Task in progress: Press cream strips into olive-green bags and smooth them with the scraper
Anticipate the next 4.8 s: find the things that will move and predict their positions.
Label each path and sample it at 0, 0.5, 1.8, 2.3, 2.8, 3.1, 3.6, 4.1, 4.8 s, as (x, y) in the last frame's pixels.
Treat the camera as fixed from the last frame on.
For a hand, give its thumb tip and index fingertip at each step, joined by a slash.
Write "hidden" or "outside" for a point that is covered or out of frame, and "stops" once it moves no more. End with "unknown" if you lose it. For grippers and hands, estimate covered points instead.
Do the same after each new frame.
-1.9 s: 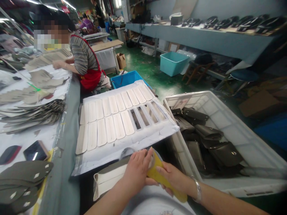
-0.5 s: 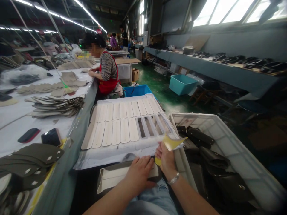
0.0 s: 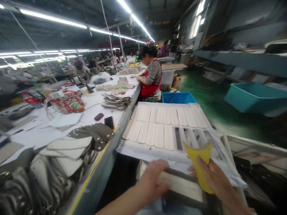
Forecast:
yellow plastic scraper: (200, 162) (157, 166) (152, 154) (160, 161) (161, 165) (158, 167) (167, 175) (175, 181) outside
olive-green bag with cream strip: (176, 188) (166, 178) (161, 174) (164, 176) (165, 180) (165, 182) (164, 185) (164, 186) (167, 184)
left hand: (167, 184)/(166, 163) (139, 163)/(145, 158) unknown
right hand: (195, 157)/(189, 158) (149, 157)/(155, 157) (137, 160)/(142, 160) (144, 161)/(147, 163) (147, 155)/(152, 159) (144, 159)/(149, 162) (154, 157)/(158, 163) (172, 162)/(170, 170) (166, 214)/(161, 212)

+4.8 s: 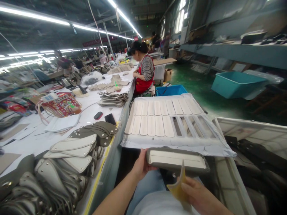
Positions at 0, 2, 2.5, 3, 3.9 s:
yellow plastic scraper: (179, 189) (158, 170) (166, 175) (220, 160) (209, 144)
olive-green bag with cream strip: (177, 161) (182, 159) (184, 162) (180, 162) (177, 160)
left hand: (144, 148)/(154, 149) (161, 150)/(161, 146) (147, 143)/(155, 148) (154, 162)/(154, 151) (157, 160)/(153, 149)
right hand: (181, 183)/(175, 184) (156, 165)/(158, 176) (168, 167)/(174, 186) (224, 159)/(228, 168) (212, 140)/(211, 147)

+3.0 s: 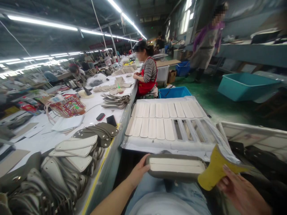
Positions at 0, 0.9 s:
yellow plastic scraper: (216, 168) (209, 151)
right hand: (219, 168)/(224, 177) (211, 147)/(210, 153)

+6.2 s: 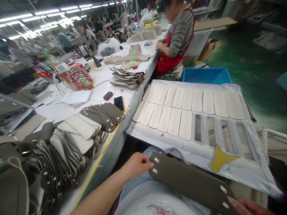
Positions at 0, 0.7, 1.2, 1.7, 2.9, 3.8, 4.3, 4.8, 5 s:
olive-green oval panel with metal studs: (190, 182) (189, 182) (185, 181) (191, 185) (185, 182) (184, 181) (184, 178) (183, 179) (188, 183)
left hand: (153, 165)/(147, 169) (152, 165)/(151, 163) outside/(228, 186) (223, 211)/(233, 191) (227, 213)/(230, 191) (152, 161)/(147, 170) (151, 163)/(146, 167) (152, 163)/(145, 163) (153, 165)/(146, 163)

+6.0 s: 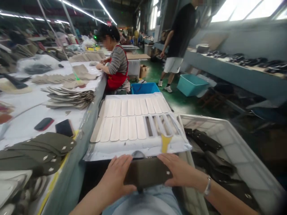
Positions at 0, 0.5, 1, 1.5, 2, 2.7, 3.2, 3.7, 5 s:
olive-green oval panel with metal studs: (143, 171) (148, 174) (146, 175) (145, 173) (140, 171) (137, 175) (142, 177) (142, 174) (138, 175)
left hand: (132, 185)/(134, 159) (153, 188)/(152, 162) (161, 187)/(158, 164) (164, 187)/(166, 173) (122, 189)/(126, 172) (131, 189)/(132, 164) (127, 180)/(130, 165) (125, 173)/(125, 160) (133, 192)/(133, 163)
right hand: (168, 188)/(158, 158) (175, 187)/(164, 158) (175, 167)/(167, 160) (170, 158)/(165, 155) (146, 181)/(137, 172) (141, 176)/(143, 162) (126, 175)/(130, 166) (127, 166)/(132, 164) (142, 187)/(136, 163)

